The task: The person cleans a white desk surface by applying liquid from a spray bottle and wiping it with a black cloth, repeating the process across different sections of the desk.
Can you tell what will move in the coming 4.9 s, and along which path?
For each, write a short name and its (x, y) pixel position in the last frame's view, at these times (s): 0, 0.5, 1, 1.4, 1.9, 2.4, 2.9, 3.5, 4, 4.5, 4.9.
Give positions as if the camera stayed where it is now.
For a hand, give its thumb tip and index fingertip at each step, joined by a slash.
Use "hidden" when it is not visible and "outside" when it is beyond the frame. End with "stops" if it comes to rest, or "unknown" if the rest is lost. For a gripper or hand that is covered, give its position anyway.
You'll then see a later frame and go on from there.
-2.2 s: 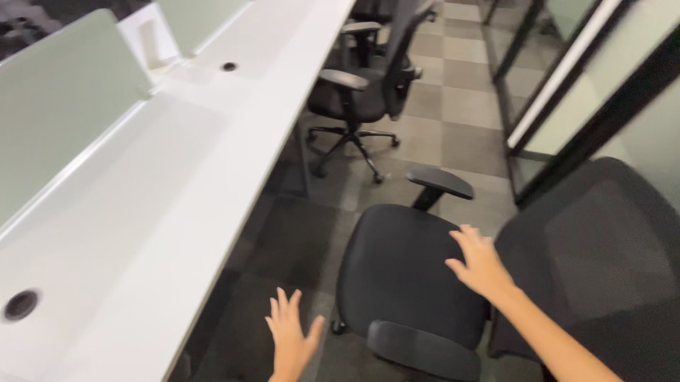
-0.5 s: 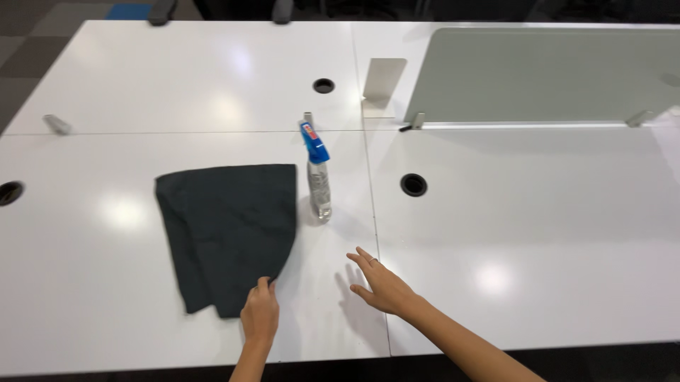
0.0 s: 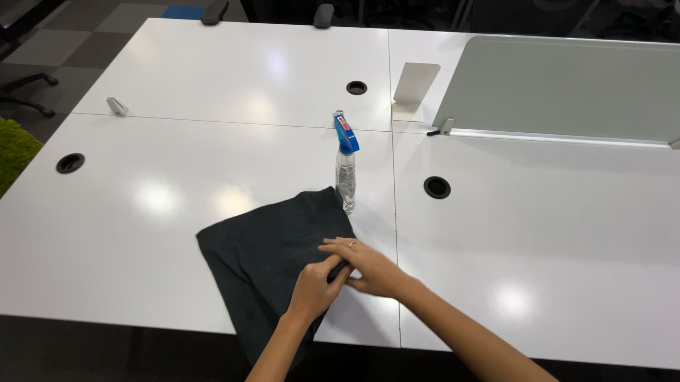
black cloth: (278, 260) (409, 244) outside (566, 264) (512, 262) (498, 246) (493, 231) hidden hidden (483, 223) (481, 222)
left hand: (351, 266)/(346, 261) (354, 264)/(351, 245) (381, 256)/(369, 244) (395, 252)/(386, 243) (390, 229)/(383, 212) (389, 222)/(381, 206) (388, 215)/(379, 202) stops
right hand: (342, 281)/(321, 248) (464, 196)/(450, 187) outside (487, 224)/(488, 214) (409, 277)/(406, 249) (407, 263)/(402, 238) (407, 243)/(401, 219) unknown

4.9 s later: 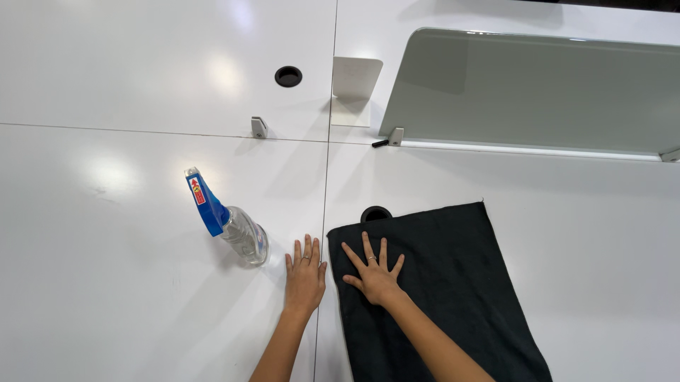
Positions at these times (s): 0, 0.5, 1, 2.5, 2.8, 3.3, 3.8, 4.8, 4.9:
black cloth: (431, 295) (481, 305) (504, 331) (429, 234) (419, 228) (437, 242) (416, 237) (446, 295) (442, 286)
left hand: (324, 264)/(315, 239) (326, 265)/(315, 241) (325, 261)/(315, 238) (332, 227)/(319, 209) stops
right hand: (342, 278)/(343, 245) (394, 275)/(401, 243) (415, 285)/(418, 260) (342, 220)/(344, 196) (346, 192)/(352, 169) (382, 194)/(391, 174) (334, 222)/(329, 199) (361, 322)/(351, 294) (356, 297)/(349, 269)

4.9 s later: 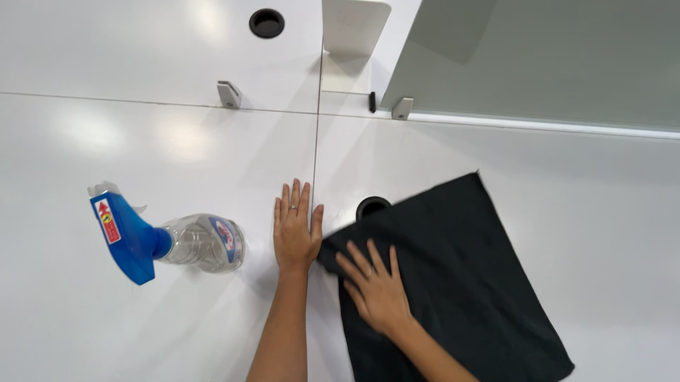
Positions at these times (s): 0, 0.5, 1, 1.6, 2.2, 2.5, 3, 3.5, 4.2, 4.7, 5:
black cloth: (446, 286) (416, 242) (416, 231) (429, 339) (417, 360) (265, 375) outside stops
clear spray bottle with blue trigger head: (174, 240) (174, 240) (174, 240) (174, 240) (174, 240) (174, 240) (174, 240) (203, 259) (544, 324) (549, 335) (542, 320)
left hand: (318, 205)/(305, 183) (325, 207)/(306, 184) (324, 207)/(304, 184) (327, 206)/(309, 182) (306, 285)/(310, 273) (207, 308)/(220, 295) (185, 252)/(106, 204) (230, 230)/(187, 188) (610, 355)/(571, 274) (448, 240)/(423, 222) (383, 258)/(370, 228)
right hand: (346, 286)/(340, 255) (337, 184)/(337, 156) (335, 183)/(336, 155) outside/(330, 353) (351, 354)/(332, 339) outside/(205, 380) (204, 290)/(226, 233) (231, 291)/(260, 204) (504, 304)/(547, 245) (509, 299)/(504, 276) (504, 276)/(497, 262)

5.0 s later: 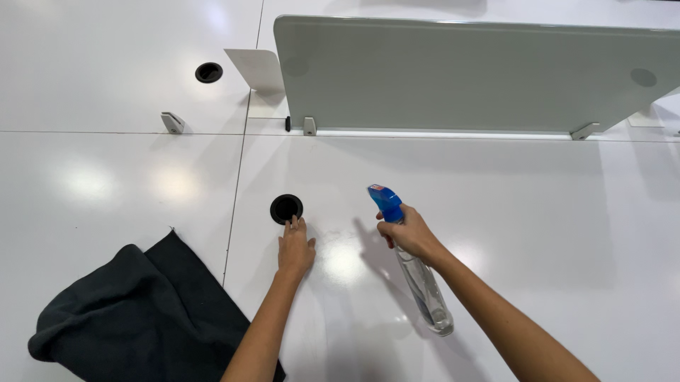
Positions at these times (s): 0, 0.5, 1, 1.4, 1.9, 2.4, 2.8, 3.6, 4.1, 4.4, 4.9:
clear spray bottle with blue trigger head: (412, 261) (412, 251) (428, 312) outside outside outside outside outside (671, 258) outside outside
left hand: (312, 242)/(299, 218) (315, 244)/(304, 222) (318, 249)/(310, 226) (333, 270)/(326, 245) (328, 275)/(322, 248) (348, 269)/(344, 241) (393, 266)/(389, 239) (410, 269)/(401, 240) (422, 223)/(409, 192) (463, 215)/(449, 181) (661, 240)/(651, 196)
right hand: (380, 229)/(380, 222) (388, 219)/(386, 213) (401, 276)/(400, 271) (414, 337)/(408, 321) outside/(433, 381) outside/(462, 376) outside/(510, 374) (548, 293)/(535, 282) (509, 205)/(504, 202) (524, 191)/(516, 181) (658, 195)/(666, 182)

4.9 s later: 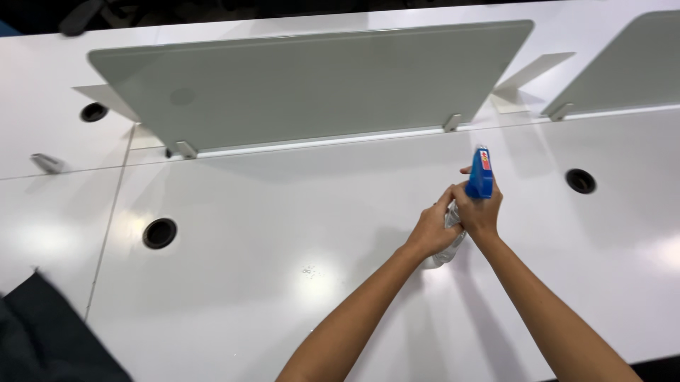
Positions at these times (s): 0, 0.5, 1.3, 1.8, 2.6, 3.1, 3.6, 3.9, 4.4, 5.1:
black cloth: (48, 340) (48, 340) (48, 340) (92, 357) (80, 302) (218, 230) (394, 160) (357, 238) (328, 241) (289, 231)
clear spray bottle with blue trigger head: (463, 212) (500, 218) (457, 247) stops
left hand: (464, 227)/(457, 188) (482, 247)/(475, 205) (68, 338)/(33, 338) outside (14, 309)/(34, 284) (191, 275)/(180, 260) (300, 279)/(308, 257) (222, 249)/(206, 235) (179, 206)/(169, 200) (183, 202)/(161, 190)
right hand: (454, 187)/(461, 174) (480, 208)/(508, 192) (205, 262)/(203, 256) (58, 331)/(40, 316) (11, 285)/(29, 247) (232, 175)/(211, 162) (348, 82)/(352, 48) (271, 192)/(277, 182) (234, 237)/(231, 222) (194, 194)/(199, 174)

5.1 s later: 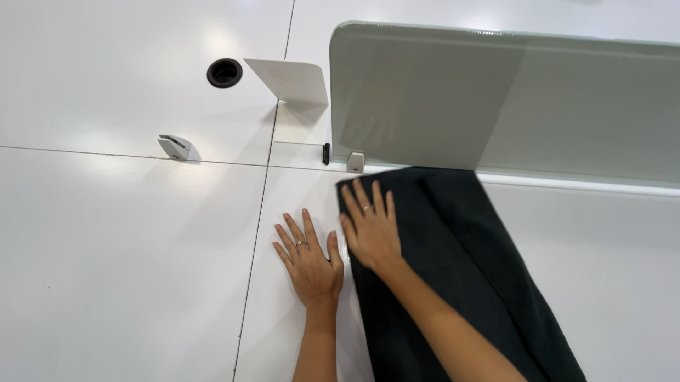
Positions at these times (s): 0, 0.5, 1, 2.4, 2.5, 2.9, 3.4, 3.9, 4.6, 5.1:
black cloth: (452, 278) (531, 299) (551, 309) (529, 281) (550, 293) (520, 315) (491, 312) (492, 322) (481, 346) (494, 372)
left hand: (331, 234)/(301, 211) (329, 230)/(296, 209) (332, 226)/(294, 208) (327, 224)/(300, 206) (326, 223)/(299, 206) (323, 221)/(296, 204) (339, 221)/(310, 201) (323, 222)/(321, 223) (322, 256)/(307, 237) (324, 254)/(307, 235)
right hand: (341, 220)/(346, 190) (435, 232)/(441, 204) (469, 233)/(489, 207) (483, 190)/(498, 164) (518, 193)/(538, 170) (466, 227)/(487, 203) (389, 241)/(397, 209) (390, 241)/(400, 210) (379, 265)/(389, 234) (401, 300)/(410, 266)

